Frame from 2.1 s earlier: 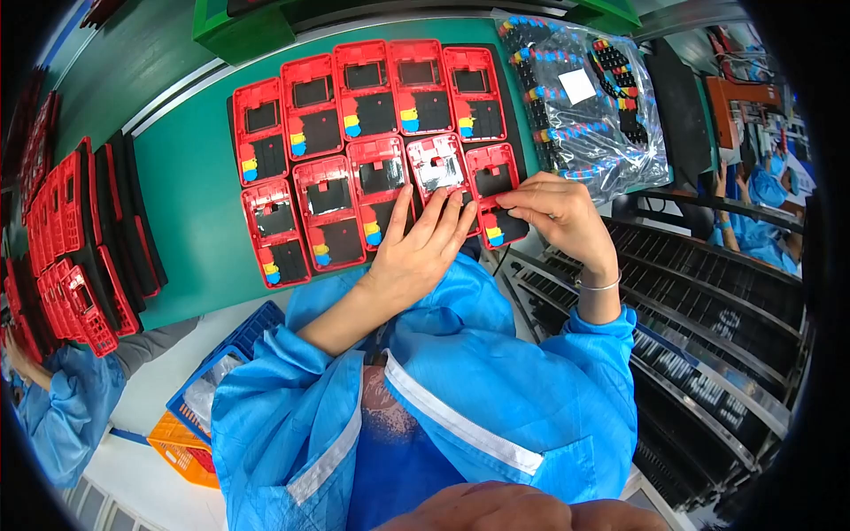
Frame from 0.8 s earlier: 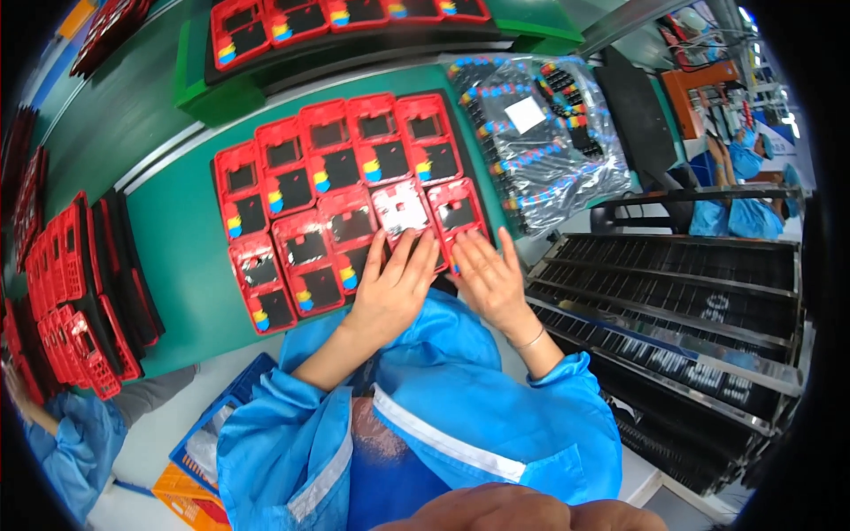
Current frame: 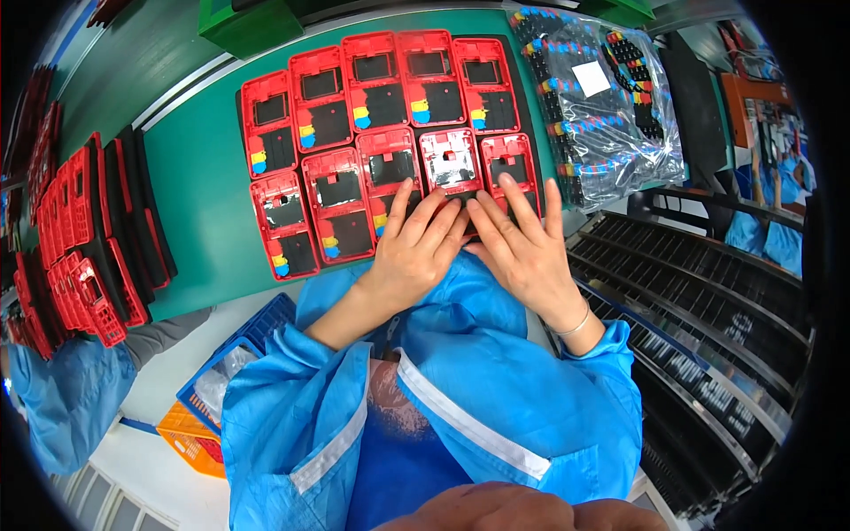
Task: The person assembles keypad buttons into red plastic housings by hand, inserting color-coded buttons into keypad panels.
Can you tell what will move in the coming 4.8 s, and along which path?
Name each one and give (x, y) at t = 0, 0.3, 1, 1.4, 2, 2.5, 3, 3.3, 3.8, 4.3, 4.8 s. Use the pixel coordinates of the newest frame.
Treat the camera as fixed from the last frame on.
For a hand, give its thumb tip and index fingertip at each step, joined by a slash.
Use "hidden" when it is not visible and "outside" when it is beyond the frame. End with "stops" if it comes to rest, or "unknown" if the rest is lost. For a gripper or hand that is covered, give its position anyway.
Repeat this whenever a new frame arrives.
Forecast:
left hand: (452, 242)/(457, 216) (452, 243)/(457, 217) (466, 236)/(474, 203) (466, 236)/(478, 199) (457, 240)/(474, 201) (443, 212)/(443, 148) (466, 133)/(454, 80) (467, 138)/(455, 89) (461, 138)/(452, 92) (402, 147)/(395, 98) (402, 127)/(398, 90)
right hand: (477, 247)/(476, 201) (475, 244)/(474, 206) (512, 235)/(514, 210) (511, 250)/(515, 219) (494, 249)/(502, 208) (517, 191)/(521, 143) (482, 140)/(483, 99) (478, 141)/(488, 100) (466, 147)/(478, 104) (428, 253)/(435, 175) (418, 180)/(428, 112)

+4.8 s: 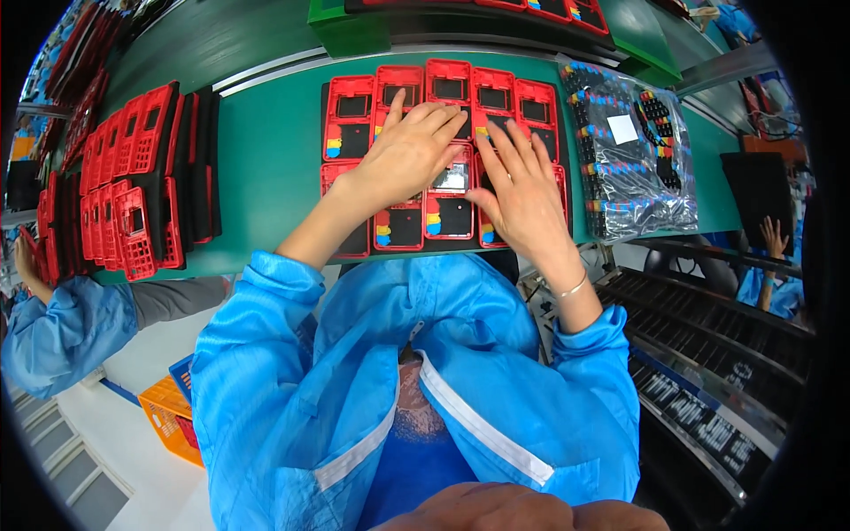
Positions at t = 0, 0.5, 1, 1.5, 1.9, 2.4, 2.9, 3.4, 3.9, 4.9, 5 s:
left hand: (459, 148)/(460, 116) (451, 155)/(453, 119) (398, 240)/(410, 199) (422, 262)/(421, 221) (409, 268)/(418, 229) (354, 267)/(365, 237) (352, 265)/(363, 236) (354, 263)/(366, 228) (354, 262)/(363, 231) (362, 261)/(367, 224) (362, 261)/(366, 223)
right hand: (467, 194)/(485, 137) (458, 160)/(471, 115) (449, 210)/(452, 154) (437, 258)/(436, 211) (437, 261)/(428, 225) (400, 175)/(402, 137) (392, 167)/(388, 124) (350, 178)/(343, 143) (350, 175)/(341, 139) (408, 254)/(396, 218) (407, 257)/(395, 220)

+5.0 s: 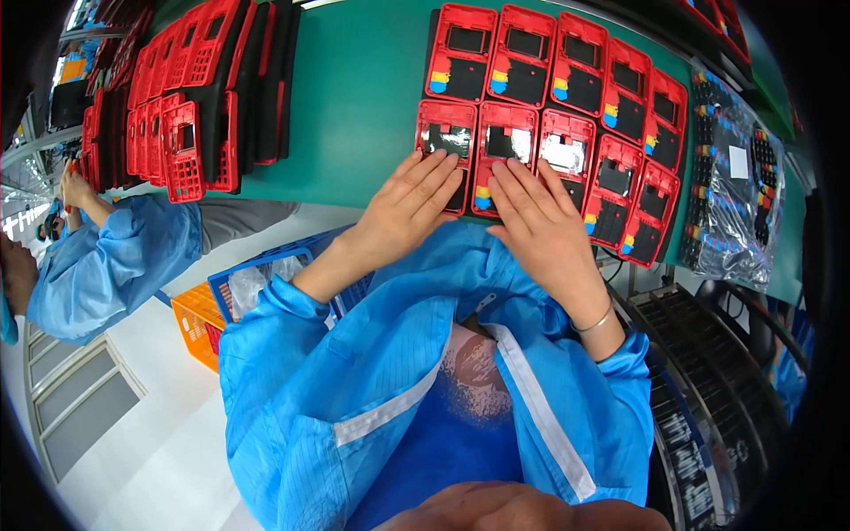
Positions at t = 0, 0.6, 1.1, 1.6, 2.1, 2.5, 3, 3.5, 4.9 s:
black tray of red housings with keypads: (564, 119) (564, 119) (564, 119) (564, 119) (564, 119) (564, 119) (564, 119) (566, 114) outside
left hand: (445, 215)/(461, 176) (427, 224)/(435, 185) (433, 190)/(436, 140) (480, 141)/(463, 72) (542, 137)/(537, 59) (543, 129)/(535, 64) (538, 122)/(535, 57) (457, 124)/(420, 61) unknown
right hand: (498, 225)/(496, 182) (530, 242)/(547, 190) (536, 241)/(548, 196) (626, 199)/(653, 162) (612, 205)/(640, 159) (628, 167)/(655, 131) (641, 161)/(658, 123) (664, 174)/(690, 150) unknown

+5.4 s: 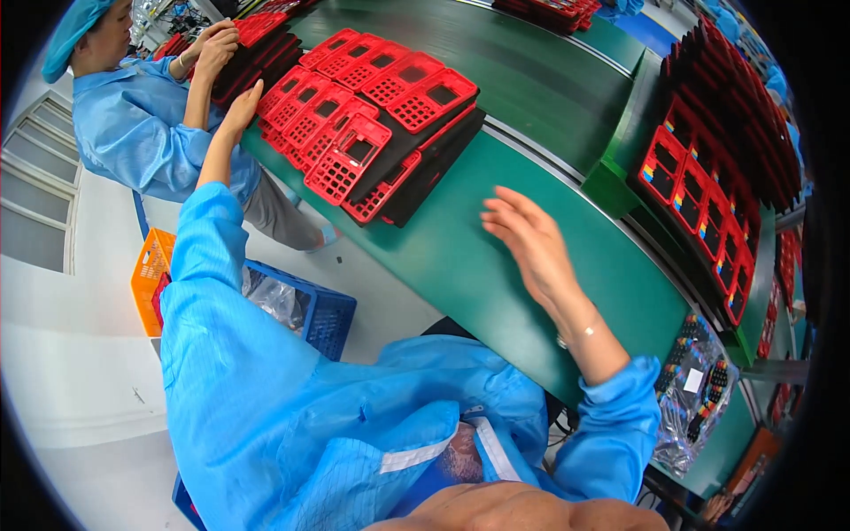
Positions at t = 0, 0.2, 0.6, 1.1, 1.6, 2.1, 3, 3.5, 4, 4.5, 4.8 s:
stacked black trays of empty red housings: (361, 109) (364, 108) (356, 113) (441, 173) (563, 314) (604, 322) stops
red plastic housing: (348, 159) (348, 159) (349, 154) (472, 261) (575, 424) (623, 416) (633, 416) (633, 416) (644, 407) (639, 409) (644, 403)
left hand: (261, 80)/(261, 83) (267, 86)/(282, 105) (265, 87)/(281, 96) (297, 112)/(320, 117) (450, 259)/(458, 248) (475, 303)/(485, 278) (604, 345)/(618, 341) (612, 337)/(624, 335) (619, 309)/(613, 328) (566, 431)/(614, 399) (574, 420)/(613, 396)
right hand: (504, 206)/(493, 190) (436, 160)/(422, 164) (407, 135)/(406, 139) (526, 244)/(532, 225) (605, 404)/(612, 383) (659, 405)/(679, 390) (579, 372)/(604, 343) (581, 371)/(614, 338) (580, 415)/(621, 390) (621, 418)/(647, 392) (702, 395)/(713, 388)

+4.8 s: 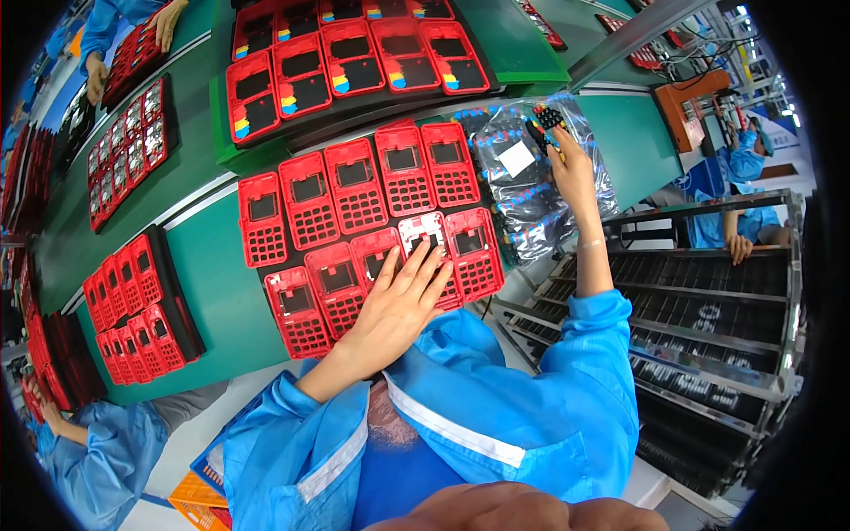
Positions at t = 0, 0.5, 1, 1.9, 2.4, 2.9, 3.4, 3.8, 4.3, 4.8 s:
bunch of black keypads with colored buttons: (547, 123) (549, 122) (549, 124) (527, 142) (319, 287) (269, 320) (233, 315) (247, 308) (235, 304) (258, 307)
right hand: (549, 147)/(554, 130) (542, 125)/(563, 119) (536, 119)/(558, 109) (531, 162)/(538, 127) (361, 278)/(341, 248) (305, 300)/(283, 290) (282, 247)/(265, 240) (288, 268)/(270, 254) (282, 264)/(283, 252) (287, 291)/(272, 275)

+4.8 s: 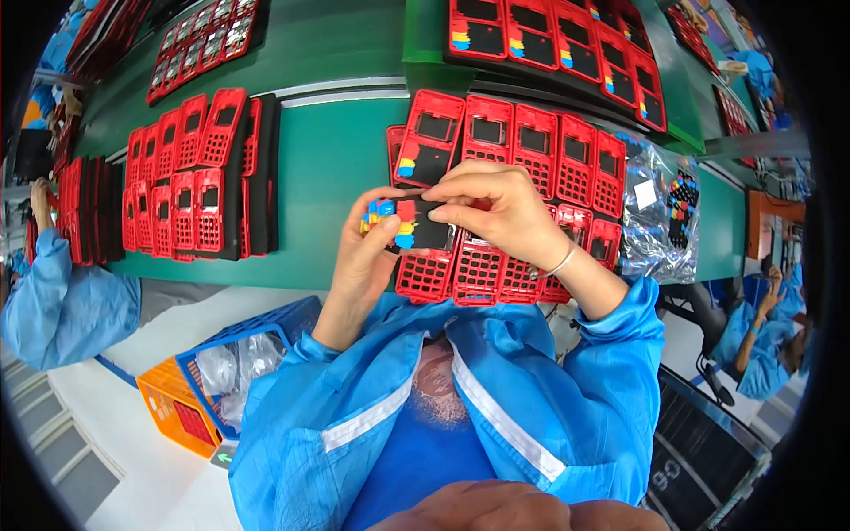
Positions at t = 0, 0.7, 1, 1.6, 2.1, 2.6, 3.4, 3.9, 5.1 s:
bunch of black keypads with colored buttons: (394, 223) (381, 219) (384, 220) (394, 215) (444, 253) (459, 253) (459, 253) (459, 254) (469, 257)
black keypad with colored buttons: (425, 224) (490, 171) stops
black keypad with colored buttons: hidden hidden hidden hidden (463, 254) (530, 182) (535, 168) (530, 174) (532, 178)
left hand: (391, 218)/(392, 189) (375, 215)/(377, 190) (379, 214)/(383, 190) (371, 206)/(388, 186) (437, 242)/(455, 225) (451, 240)/(467, 219) (449, 237)/(462, 221) (449, 241)/(462, 221) (465, 242)/(482, 227)
right hand: (436, 219)/(426, 196) (500, 164)/(498, 150) (494, 157)/(493, 149) (495, 165)/(492, 155) (482, 267)/(479, 246) (551, 177)/(543, 163) (538, 208)/(526, 184) (545, 201)/(536, 181) (578, 199)/(576, 182)

